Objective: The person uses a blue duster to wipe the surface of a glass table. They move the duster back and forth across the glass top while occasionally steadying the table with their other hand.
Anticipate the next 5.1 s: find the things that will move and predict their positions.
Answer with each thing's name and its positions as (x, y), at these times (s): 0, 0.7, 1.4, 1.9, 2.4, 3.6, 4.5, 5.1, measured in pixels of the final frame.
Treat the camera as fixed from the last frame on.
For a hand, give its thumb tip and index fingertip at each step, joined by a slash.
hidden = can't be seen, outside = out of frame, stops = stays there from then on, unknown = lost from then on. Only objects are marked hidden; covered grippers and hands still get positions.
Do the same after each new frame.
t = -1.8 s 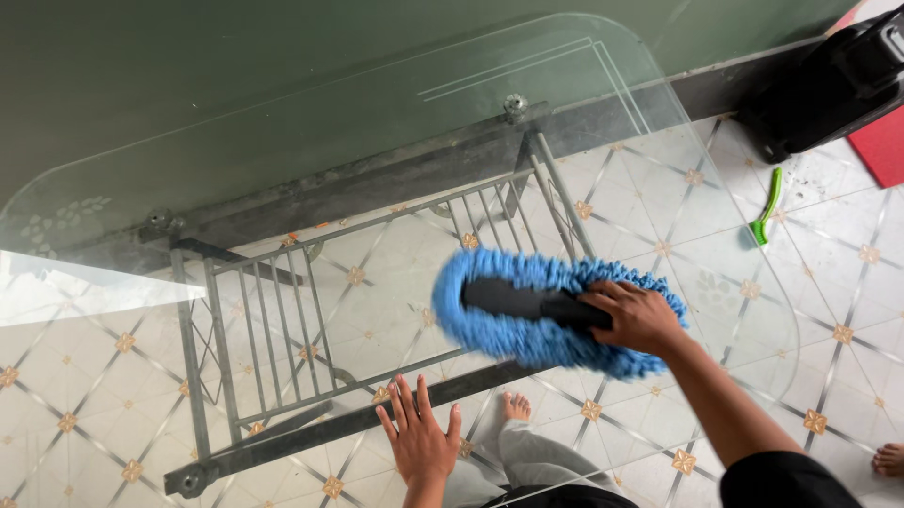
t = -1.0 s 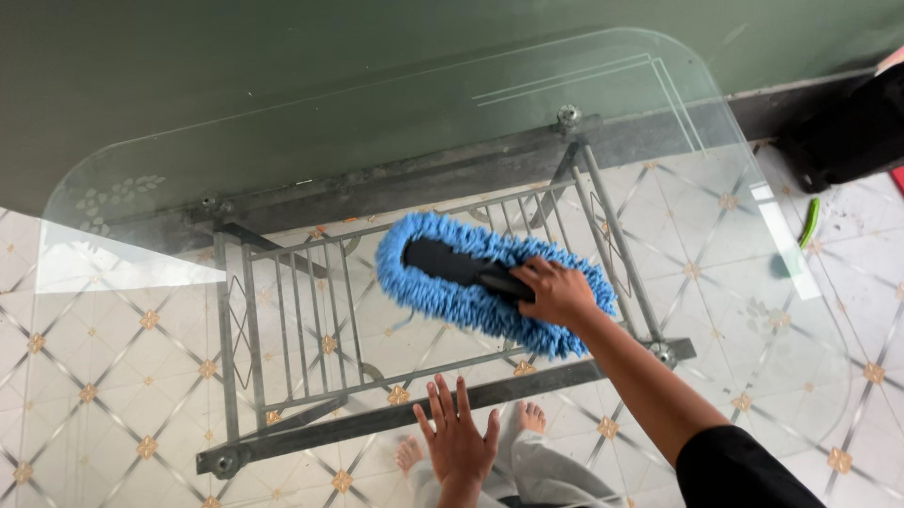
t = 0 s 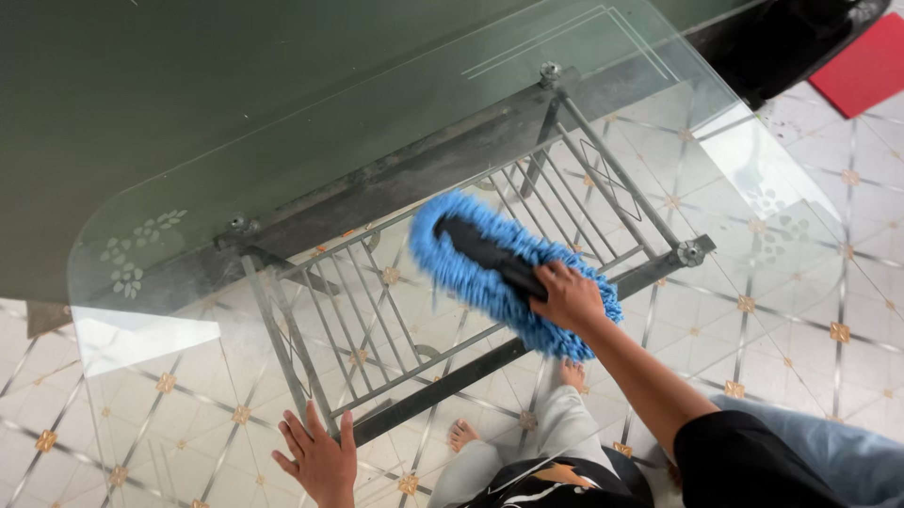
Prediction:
blue duster with black handle: (513, 271) (441, 263) (457, 312) (523, 370) (355, 440) (410, 406) (427, 413) (294, 467)
left hand: (348, 414)/(307, 402) (347, 419)/(306, 405) (338, 422)/(297, 408) (316, 488)/(274, 459) (307, 504)/(280, 472) outside/(221, 504) outside/(227, 477) outside/(225, 485)
right hand: (534, 304)/(539, 271) (451, 297)/(463, 264) (466, 351)/(480, 317) (528, 417)/(553, 386) (370, 480)/(382, 445) (399, 447)/(433, 421) (412, 453)/(447, 428) (317, 506)/(325, 460)

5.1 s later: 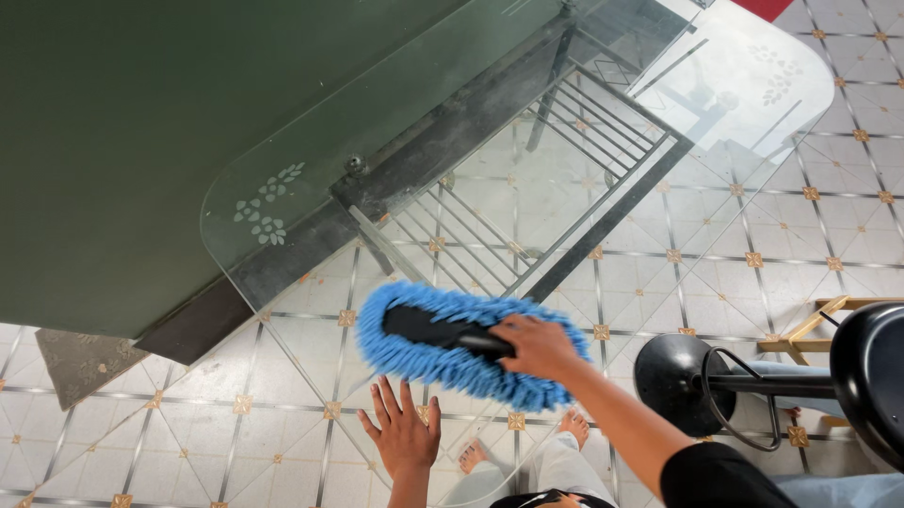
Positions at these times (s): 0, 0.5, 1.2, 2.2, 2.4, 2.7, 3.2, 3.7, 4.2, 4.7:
blue duster with black handle: (469, 341) (488, 275) (527, 278) (544, 302) (600, 263) (608, 208) (616, 244) (620, 223) (685, 182) (625, 237)
left hand: (432, 402)/(401, 384) (433, 399)/(402, 376) (431, 396)/(408, 372) (511, 328)/(474, 307) (512, 329)/(470, 307) (503, 325)/(462, 301) (500, 311)/(469, 298) (572, 283)/(536, 261) stops
right hand: (504, 363)/(495, 329) (499, 310)/(510, 280) (535, 315)/(549, 286) (577, 329)/(579, 297) (622, 295)/(630, 266) (610, 242)/(628, 222) (639, 278)/(645, 252) (638, 255)/(647, 231) (694, 208)/(710, 190) (652, 258)/(650, 232)

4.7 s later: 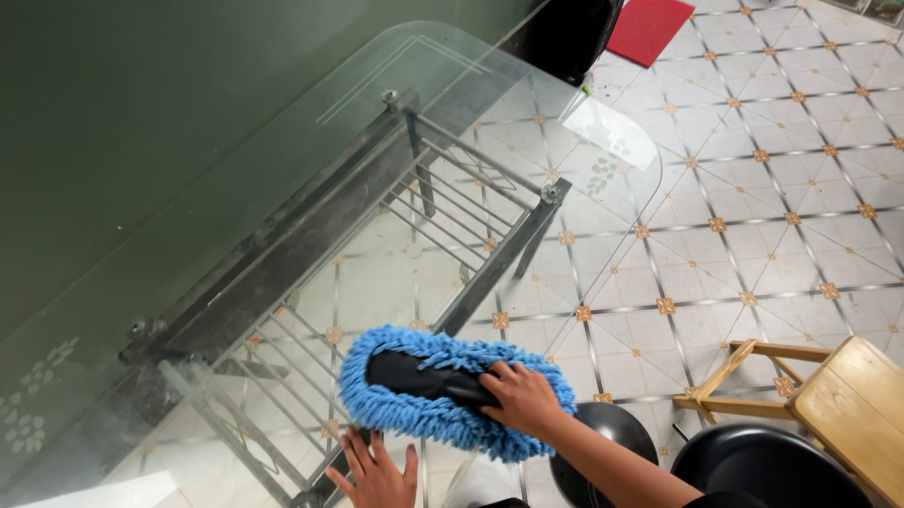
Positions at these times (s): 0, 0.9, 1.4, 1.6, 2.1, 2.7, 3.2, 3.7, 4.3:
blue duster with black handle: (455, 389) (523, 282) (508, 300) (542, 258) (508, 284) (569, 188) (560, 216) (511, 149) (514, 141)
left hand: (409, 440)/(370, 421) (447, 361)/(415, 336) (445, 360)/(414, 336) (443, 361)/(411, 335) (445, 357)/(414, 334) (462, 326)/(427, 305) (469, 317)/(429, 297) (474, 319)/(435, 298) (478, 318)/(439, 296)
right hand: (484, 412)/(483, 379) (541, 310)/(552, 284) (532, 325)/(534, 295) (557, 285)/(569, 266) (534, 308)/(536, 278) (572, 208)/(589, 193) (588, 243)/(592, 213) (518, 173)/(532, 152) (520, 162)/(533, 143)

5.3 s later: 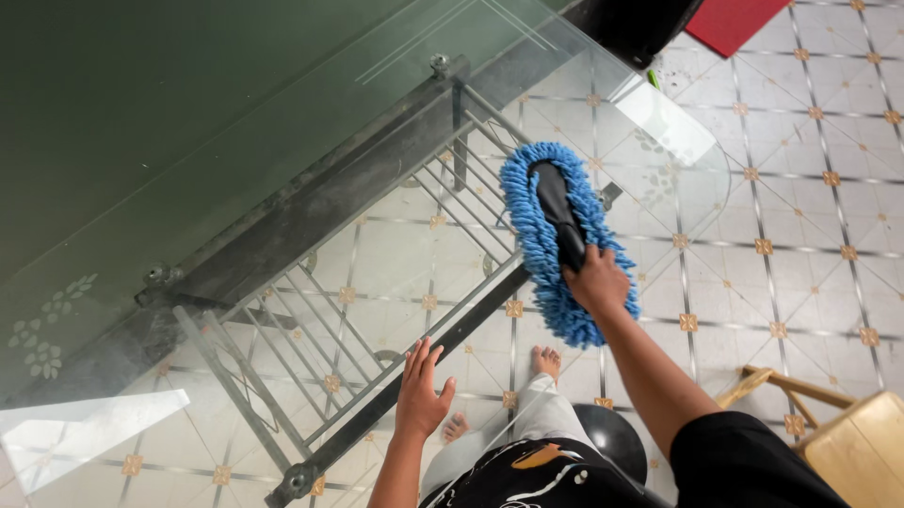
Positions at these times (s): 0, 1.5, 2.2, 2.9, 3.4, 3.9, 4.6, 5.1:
blue duster with black handle: (568, 240) (459, 371) (395, 435) (379, 432) (372, 468) outside (310, 456) (396, 401)
left hand: (451, 377)/(439, 346) outside/(324, 474) outside outside outside outside outside outside
right hand: (564, 271)/(587, 253) (467, 404)/(485, 383) (397, 470)/(419, 447) (379, 469)/(403, 449) outside/(406, 470) outside (322, 495)/(338, 462) (393, 432)/(417, 412)

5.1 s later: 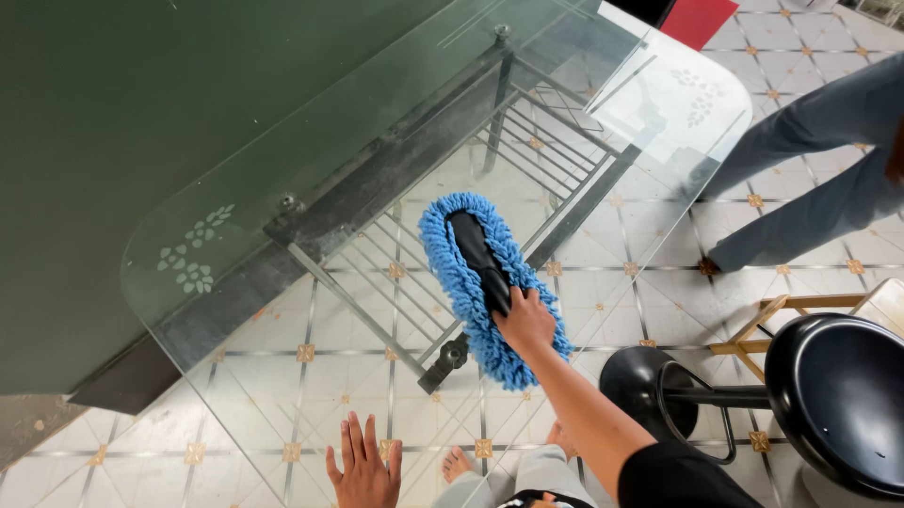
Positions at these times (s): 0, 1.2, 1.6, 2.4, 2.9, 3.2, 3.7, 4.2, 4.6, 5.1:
blue duster with black handle: (492, 286) (362, 368) (416, 304) (392, 316) (338, 366) (388, 332) (438, 255) (366, 359) (344, 267) (308, 302)
left hand: (396, 440)/(367, 414) (392, 457)/(362, 430) (396, 464)/(365, 437) (397, 466)/(369, 439) (397, 465)/(370, 437) (376, 448)/(346, 426) (367, 441)/(327, 417) (363, 435)/(325, 413) (365, 440)/(322, 416) (347, 438)/(302, 413)
right hand: (492, 313)/(510, 294) (392, 386)/(389, 353) (429, 334)/(440, 305) (406, 344)/(416, 315) (370, 383)/(365, 351) (413, 358)/(419, 327) (442, 281)/(460, 260) (406, 369)/(396, 336) (358, 296)/(367, 267) (330, 324)/(345, 295)

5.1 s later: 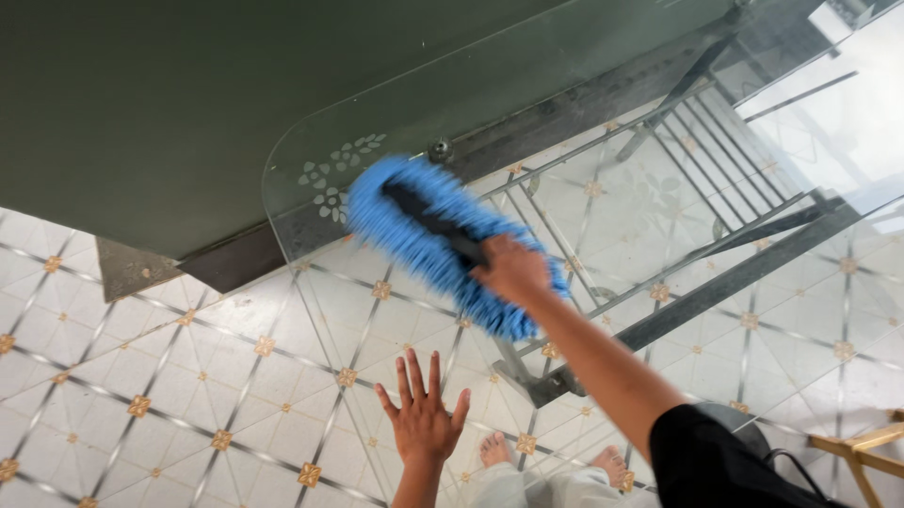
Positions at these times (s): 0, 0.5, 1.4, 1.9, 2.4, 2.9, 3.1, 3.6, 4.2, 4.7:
blue duster with black handle: (456, 244) (549, 223) (600, 321) (718, 298) (676, 296) (854, 226) outside (810, 213) (887, 88) (819, 136)
left hand: (468, 391)/(434, 352) (463, 385)/(433, 347) (456, 373)/(433, 339) (581, 385)/(548, 334) (588, 372)/(547, 322) (686, 300)/(639, 275) (731, 306)/(692, 270) (738, 246)/(694, 226) (742, 235)/(688, 221) (758, 213)/(725, 185)
right hand: (472, 274)/(491, 249) (556, 265)/(582, 244) (619, 368)/(635, 342) (738, 340)/(758, 321) (697, 333)/(708, 308) (856, 258)/(884, 250) (884, 226)/outside (841, 238)/(843, 208) (882, 109)/outside (845, 158)/(851, 140)

